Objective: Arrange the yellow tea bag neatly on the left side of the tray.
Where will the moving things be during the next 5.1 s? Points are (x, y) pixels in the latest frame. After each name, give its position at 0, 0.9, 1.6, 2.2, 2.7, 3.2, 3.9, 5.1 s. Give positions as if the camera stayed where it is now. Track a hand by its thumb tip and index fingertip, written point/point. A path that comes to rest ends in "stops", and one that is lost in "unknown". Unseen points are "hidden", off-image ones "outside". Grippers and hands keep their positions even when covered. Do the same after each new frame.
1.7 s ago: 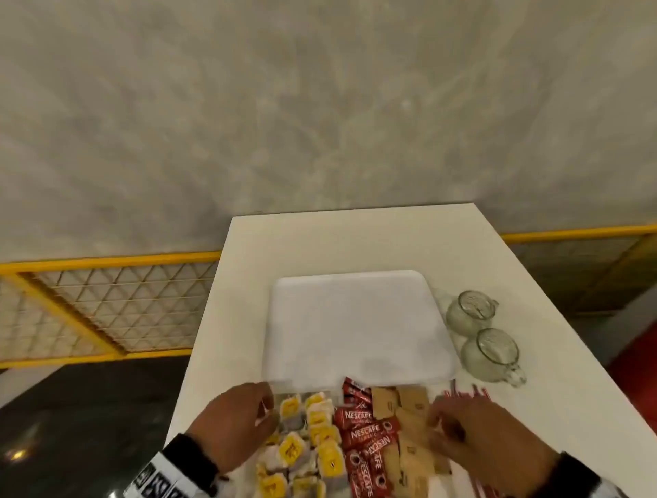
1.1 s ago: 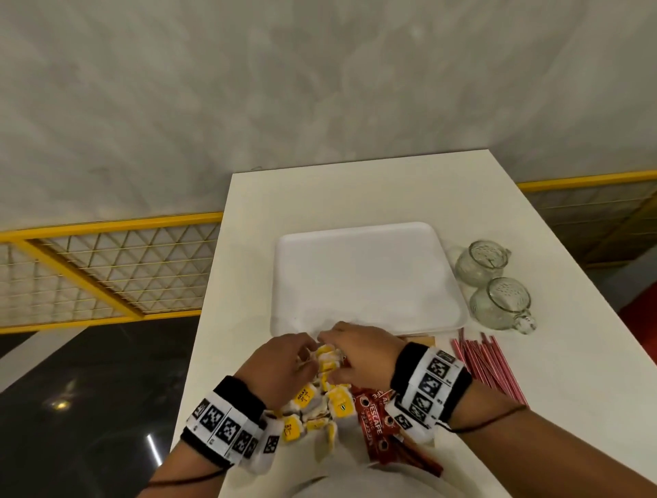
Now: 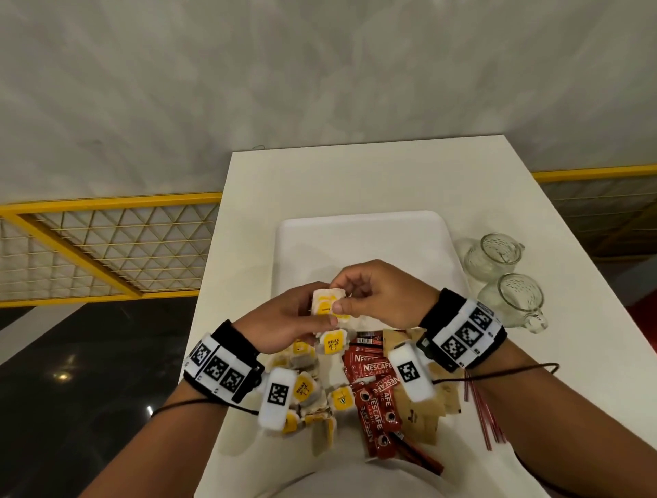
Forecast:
bunch of yellow tea bags: (327, 303) (301, 266) (283, 254) (271, 250) (256, 232) (255, 223) stops
yellow-tagged tea bag: hidden (313, 302) (333, 261) (335, 233) (329, 244) (312, 246) (304, 218) (303, 216)
yellow-tagged tea bag: hidden hidden (301, 270) (294, 258) (283, 239) (279, 232) (287, 218) (287, 216)
left hand: (337, 320)/(344, 300) (312, 269)/(318, 261) (304, 267)/(303, 250) (294, 263)/(293, 258) (284, 242)/(281, 234) (279, 231)/(274, 233) (284, 223)/(280, 223) (275, 225)/(271, 232)
right hand: (333, 305)/(330, 297) (326, 301)/(319, 292) (344, 260)/(342, 265) (346, 232)/(343, 237) (339, 242)/(337, 247) (316, 253)/(333, 254) (299, 224)/(311, 227) (295, 220)/(297, 226)

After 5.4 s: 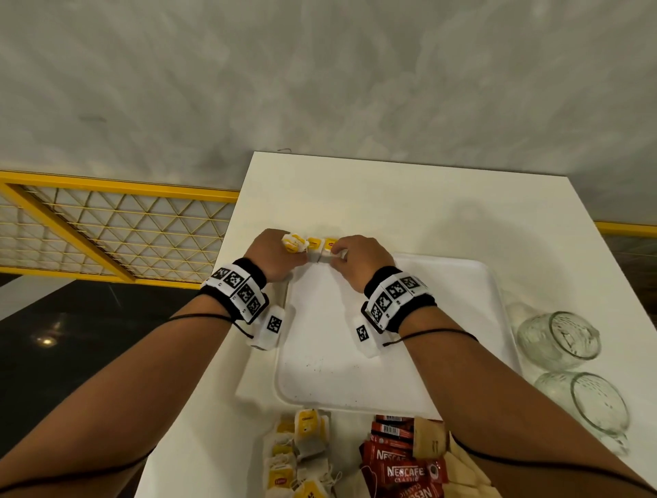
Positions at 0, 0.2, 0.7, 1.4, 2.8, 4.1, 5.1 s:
bunch of yellow tea bags: (294, 242) (299, 243) (293, 241) (296, 239) (322, 251) (321, 248) (309, 253)
yellow-tagged tea bag: hidden hidden hidden (319, 277) (357, 273) (342, 278) (346, 262)
left hand: (309, 257)/(294, 261) (310, 258)/(294, 260) (314, 257)/(296, 261) (321, 237)/(322, 245) (349, 251)/(347, 257) (338, 261)/(333, 271) (329, 262)/(331, 265)
right hand: (334, 257)/(332, 252) (337, 259)/(331, 258) (336, 260)/(330, 256) (325, 280)/(331, 285) (353, 280)/(356, 269) (372, 277)/(353, 273) (353, 267)/(354, 272)

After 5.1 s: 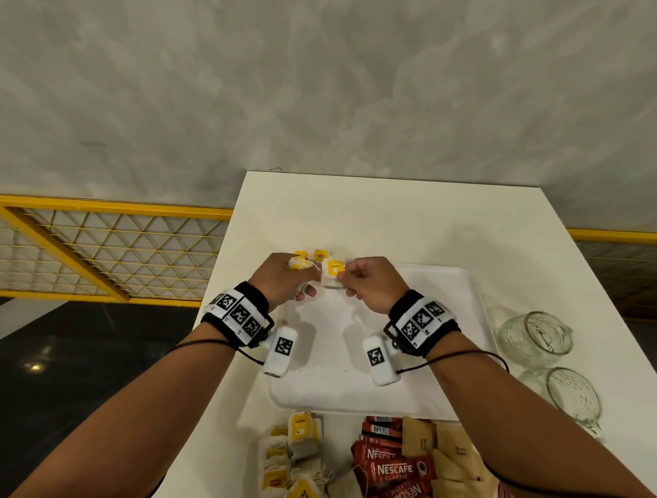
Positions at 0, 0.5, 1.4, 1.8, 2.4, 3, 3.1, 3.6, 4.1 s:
bunch of yellow tea bags: (299, 264) (282, 261) (299, 277) (279, 278) (257, 291) (273, 282) (278, 279) (284, 290) (286, 280)
yellow-tagged tea bag: (334, 271) (335, 263) (335, 257) stops
yellow-tagged tea bag: hidden hidden (305, 281) (308, 283) (296, 269) (292, 264) (292, 264) hidden hidden
yellow-tagged tea bag: hidden hidden hidden hidden hidden hidden hidden (306, 277) (318, 285)
left hand: (319, 272)/(320, 275) (300, 265)/(301, 270) (309, 261)/(325, 267) (305, 290)/(303, 276) (261, 297)/(268, 279) (279, 287)/(282, 272) (284, 285)/(287, 270) (300, 268)/(304, 264) (315, 283)/(311, 285)
right hand: (342, 276)/(342, 280) (342, 265)/(344, 274) (302, 293)/(317, 303) (304, 295)/(313, 292) (301, 273)/(307, 286) (297, 263)/(301, 284) (293, 273)/(298, 292) (309, 290)/(314, 296) (321, 294)/(335, 289)

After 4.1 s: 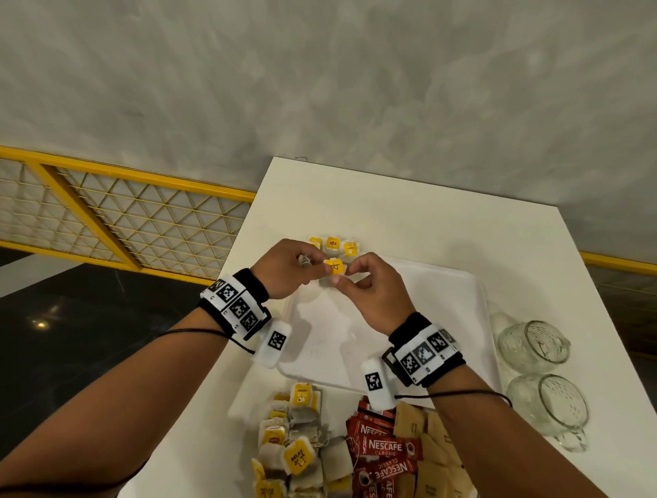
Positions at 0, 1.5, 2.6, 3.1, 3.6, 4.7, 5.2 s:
yellow-tagged tea bag: (334, 268) (325, 258) (330, 254) stops
yellow-tagged tea bag: hidden hidden (328, 273) (355, 266) (354, 248) hidden (348, 256)
yellow-tagged tea bag: hidden hidden hidden (325, 253) (308, 249) (323, 265) (335, 273)
left hand: (330, 266)/(327, 268) (312, 262)/(314, 262) (319, 260)/(338, 240) (349, 259)/(346, 262) (324, 256)/(325, 255) (332, 289)/(338, 238) (328, 267)/(332, 263)
right hand: (336, 276)/(348, 274) (331, 267)/(325, 267) (330, 271)/(332, 276) (354, 268)/(346, 266) (355, 257)/(356, 260) (332, 264)/(333, 272) (340, 282)/(336, 272)

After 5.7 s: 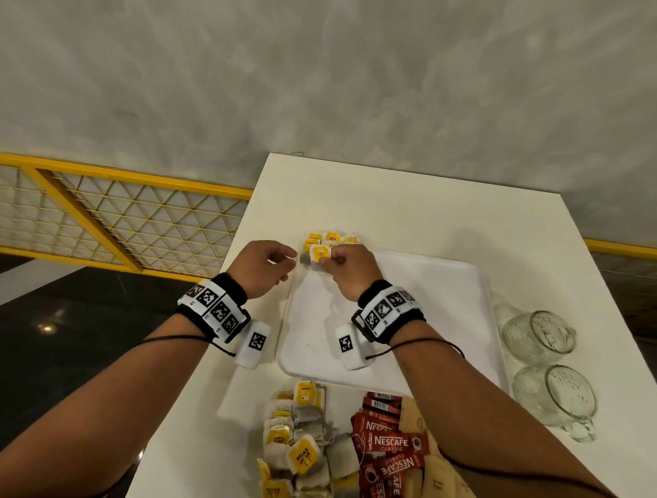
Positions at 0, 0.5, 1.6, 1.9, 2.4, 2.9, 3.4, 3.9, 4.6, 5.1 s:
yellow-tagged tea bag: (305, 456) (305, 456) (305, 456) (305, 456) (316, 451) (369, 370) (364, 337) (360, 333) (344, 303) (335, 260)
bunch of yellow tea bags: (307, 397) (307, 397) (307, 397) (308, 394) (308, 390) (322, 349) (332, 340) (328, 331) (317, 301) (298, 278)
left hand: (291, 261)/(295, 257) (297, 269)/(299, 263) (312, 336)/(300, 333) (315, 414)/(271, 394) (311, 408)/(293, 404) (324, 366)/(350, 359) (357, 343)/(369, 334) (350, 332)/(364, 328) (341, 301)/(339, 297) (313, 283)/(314, 280)
right hand: (320, 260)/(338, 273) (307, 256)/(320, 258) (328, 323)/(329, 312) (315, 467)/(313, 428) (321, 454)/(320, 449) (378, 376)/(377, 379) (371, 346)/(366, 329) (357, 342)/(363, 345) (346, 308)/(349, 314) (341, 269)/(342, 272)

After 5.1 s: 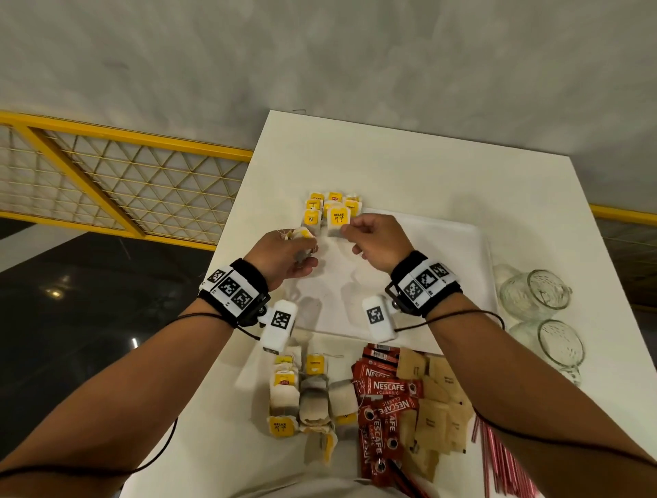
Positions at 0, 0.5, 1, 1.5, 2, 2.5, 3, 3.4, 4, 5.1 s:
bunch of yellow tea bags: (301, 236) (300, 228) (308, 234) (309, 249) (313, 260) (317, 262) (323, 257) (323, 256) (320, 261) (306, 246)
yellow-tagged tea bag: hidden hidden hidden (327, 246) (338, 260) (346, 259) (356, 255) (361, 253) (340, 248) (346, 217)
left hand: (316, 241)/(317, 238) (313, 232)/(314, 231) (311, 217)/(327, 230) (329, 257)/(336, 243) (336, 279)/(347, 245) (342, 276)/(344, 261) (346, 263)/(347, 261) (338, 268)/(342, 239) (339, 256)/(334, 253) (323, 242)/(317, 239)
right hand: (344, 228)/(345, 231) (330, 226)/(339, 240) (324, 231)/(324, 243) (336, 243)/(335, 249) (341, 249)/(339, 252) (358, 253)/(350, 250) (362, 250)/(358, 247) (362, 243)/(353, 239) (346, 254)/(349, 263) (321, 240)/(327, 248)

